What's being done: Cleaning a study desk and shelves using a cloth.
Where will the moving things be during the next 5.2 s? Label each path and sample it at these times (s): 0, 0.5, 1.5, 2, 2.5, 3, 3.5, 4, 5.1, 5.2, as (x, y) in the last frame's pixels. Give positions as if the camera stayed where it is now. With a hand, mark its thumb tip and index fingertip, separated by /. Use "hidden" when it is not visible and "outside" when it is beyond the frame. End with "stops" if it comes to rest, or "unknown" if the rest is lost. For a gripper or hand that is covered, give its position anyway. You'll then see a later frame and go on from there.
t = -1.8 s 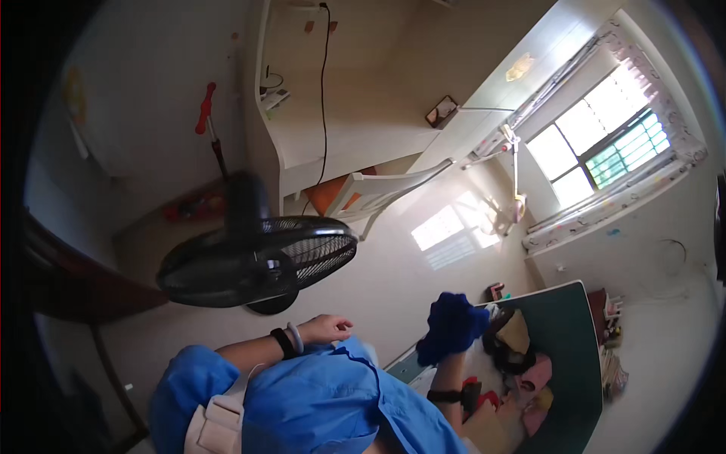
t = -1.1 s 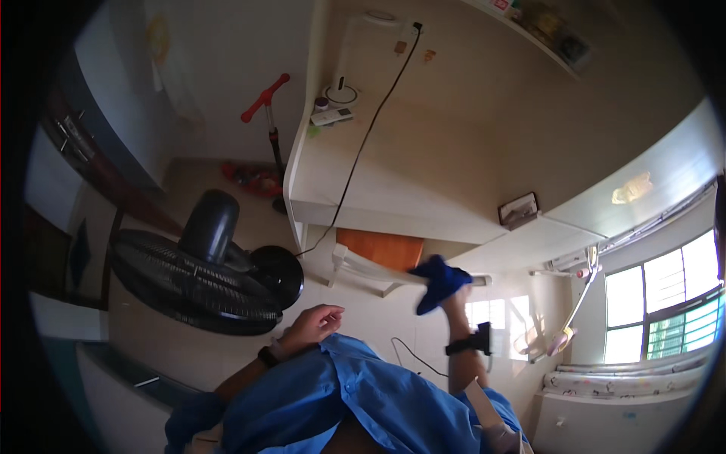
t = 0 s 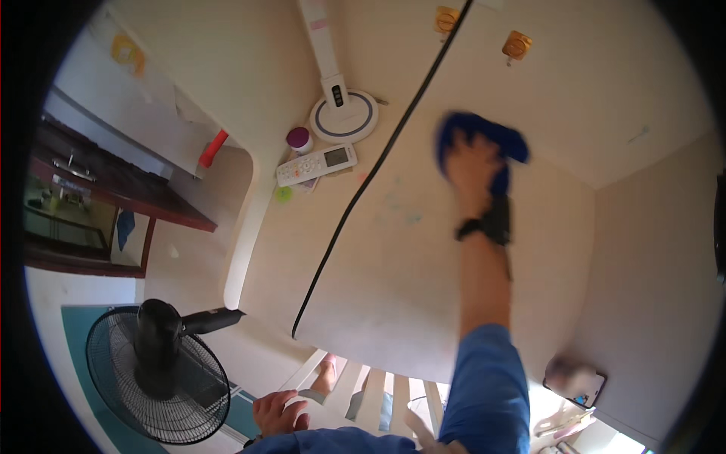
blue cleaning cloth: (482, 142) (576, 184) (536, 113) (687, 164) (685, 284) (664, 275) (351, 244) (349, 276) stops
black pedestal fan: (159, 369) (159, 369) (159, 369) (159, 369) (159, 369) (159, 369) (159, 369) (159, 358) (143, 340) (142, 339)
left hand: (305, 417)/(303, 407) (300, 405)/(298, 396) (299, 403)/(298, 399) (299, 400)/(299, 395) (306, 404)/(304, 396) (312, 406)/(310, 401) (283, 421)/(273, 412) (150, 358)/(155, 347) (117, 363)/(121, 348) (119, 365)/(122, 350)
right hand: (459, 153)/(470, 136) (552, 179)/(564, 186) (513, 120)/(518, 120) (680, 185)/(686, 177) (671, 305)/(690, 296) (643, 277)/(648, 257) (377, 287)/(368, 270) (353, 402)/(372, 386) (325, 402)/(340, 411) (326, 402)/(340, 411)

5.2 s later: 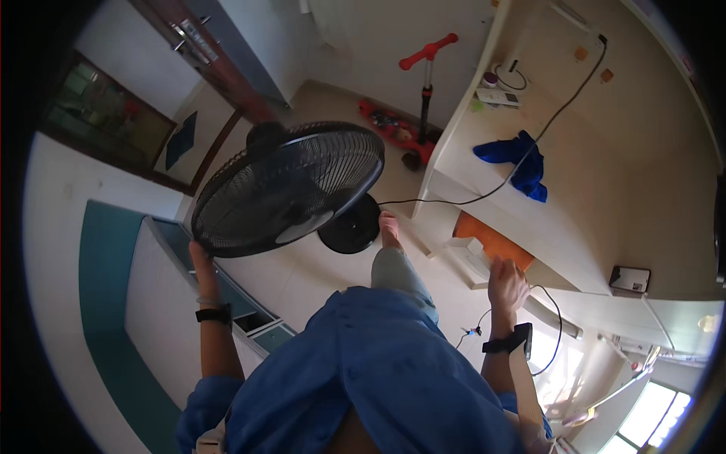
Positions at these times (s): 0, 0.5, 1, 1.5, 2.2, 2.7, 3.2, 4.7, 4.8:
blue cleaning cloth: (518, 161) (518, 161) (518, 161) (518, 161) (518, 161) (518, 161) (518, 161) (545, 145) (541, 137)
white chair with orange seat: (488, 252) (488, 252) (488, 252) (488, 252) (509, 289) (539, 322) (560, 311) stops
left hand: (190, 242)/(196, 229) (195, 249)/(203, 240) (192, 250)/(202, 233) (309, 282)/(308, 274) (488, 319)/(478, 271) (514, 393)/(533, 372) (537, 231)/(547, 211) (484, 125)/(481, 97) (488, 121)/(485, 93)
right hand: (497, 257)/(502, 271) (480, 270)/(495, 266) (555, 329)/(565, 316) (545, 334)/(552, 328) (560, 322)/(557, 319) (568, 370)/(569, 362) (466, 337)/(472, 333) (533, 148)/(548, 137) (528, 141)/(542, 129)

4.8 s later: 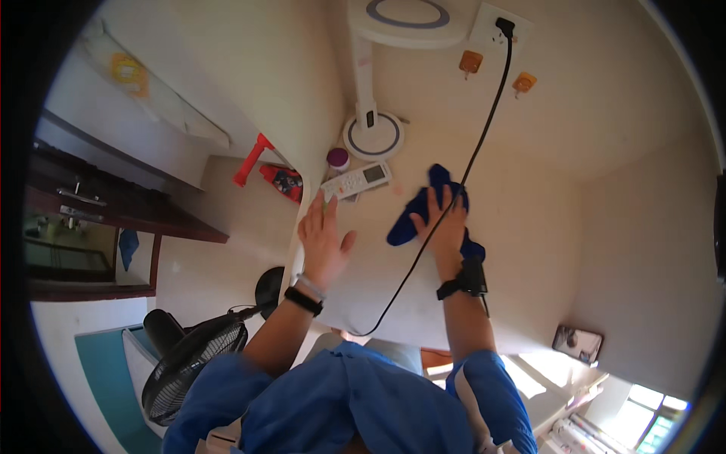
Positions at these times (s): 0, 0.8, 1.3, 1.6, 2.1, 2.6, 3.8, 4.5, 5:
blue cleaning cloth: (436, 210) (428, 193) (401, 192) (399, 192) (359, 196) (387, 188) (461, 131) (575, 62) (649, 170)
white remote control: (356, 180) (386, 219) (376, 234) (386, 260) (390, 280) (382, 248) (357, 204) (348, 208) (348, 208)
small stack of banknotes and cards: (353, 197) (353, 197) (347, 206) (358, 228) (357, 243) (348, 222) (359, 215) stops
left hand: (348, 230)/(332, 197) (376, 249)/(362, 218) (367, 267)/(355, 235) (371, 285)/(369, 252) (371, 304)/(375, 272) (369, 273)/(367, 242) (353, 262)/(336, 230) (348, 281)/(343, 255) (347, 281)/(344, 255)
right hand: (423, 214)/(441, 188) (409, 193)/(408, 177) (381, 190)/(377, 177) (399, 177)/(395, 171) (342, 200)/(335, 186) (394, 175)/(393, 165) (446, 145)/(439, 129) (556, 69)/(561, 49) (631, 150)/(645, 144)

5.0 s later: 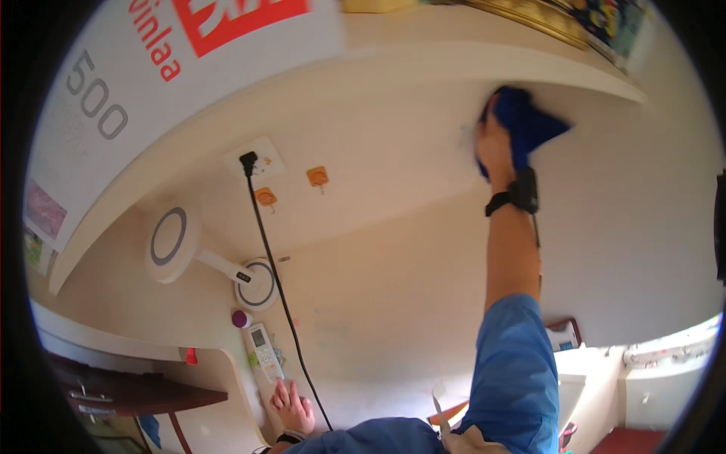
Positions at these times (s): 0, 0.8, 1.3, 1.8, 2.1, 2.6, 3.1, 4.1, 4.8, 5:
blue cleaning cloth: (520, 125) (711, 224) (486, 239) (374, 282) (343, 390) (355, 409) (449, 399) (428, 398) (440, 391) (424, 397)
left hand: (309, 400)/(294, 382) (308, 396)/(286, 378) (301, 435)/(279, 417) (319, 431)/(298, 415) (321, 450)/(310, 437) outside outside (266, 418)/(246, 405) stops
right hand: (489, 123)/(499, 102) (688, 193)/(691, 179) (478, 246)/(482, 226) (365, 313)/(358, 290) (346, 421)/(332, 404) (362, 429)/(347, 416) (421, 396)/(446, 384) (426, 391)/(437, 380) (451, 380)/(453, 379) (446, 384)/(449, 382)

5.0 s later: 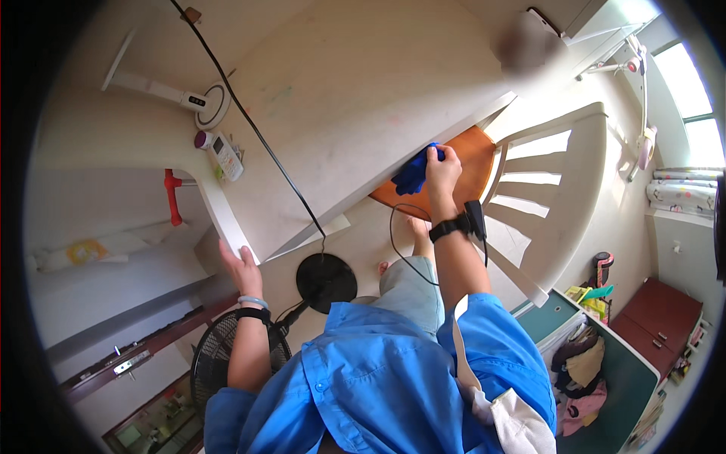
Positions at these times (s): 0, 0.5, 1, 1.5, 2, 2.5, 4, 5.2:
blue cleaning cloth: (416, 170) (419, 164) (418, 168) (420, 165) (422, 164) (417, 163) (433, 208) (448, 275)
left hand: (243, 246)/(221, 238) (242, 242)/(214, 234) (227, 227)/(207, 223) (224, 227)/(204, 224) (223, 226)/(202, 223) (223, 226)/(203, 223) (224, 244)/(205, 240) (428, 260)/(430, 241)
right hand: (437, 146)/(440, 147) (431, 145)/(435, 148) (428, 146)/(425, 152) (426, 146)/(425, 151) (423, 145)/(426, 148) (420, 146)/(422, 146) (402, 232)/(398, 229) (491, 279)/(477, 263)

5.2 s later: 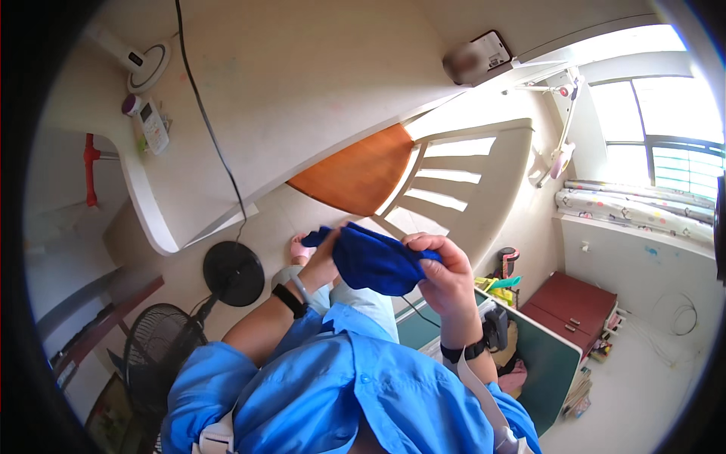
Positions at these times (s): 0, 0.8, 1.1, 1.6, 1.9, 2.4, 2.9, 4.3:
blue cleaning cloth: (375, 259) (462, 202) (439, 156) (446, 181) (444, 182) (429, 183) (416, 200) (461, 189)
white chair with orange seat: (420, 182) (439, 185) (450, 194) (456, 199) (464, 198) (467, 193) (463, 199) (440, 201)
left hand: (349, 245)/(349, 227) (475, 237)/(490, 218) (462, 167)/(464, 158) (467, 203)/(467, 202) (466, 201)/(466, 202) (427, 189)/(426, 191) (424, 221)/(422, 223) (468, 214)/(469, 213)
right hand: (429, 259)/(416, 245) (488, 252)/(488, 250) (485, 253)/(486, 252) (489, 256)/(490, 255) (490, 257)/(492, 256) (492, 257)/(494, 257) (504, 262)/(505, 265) (509, 259)/(507, 260)

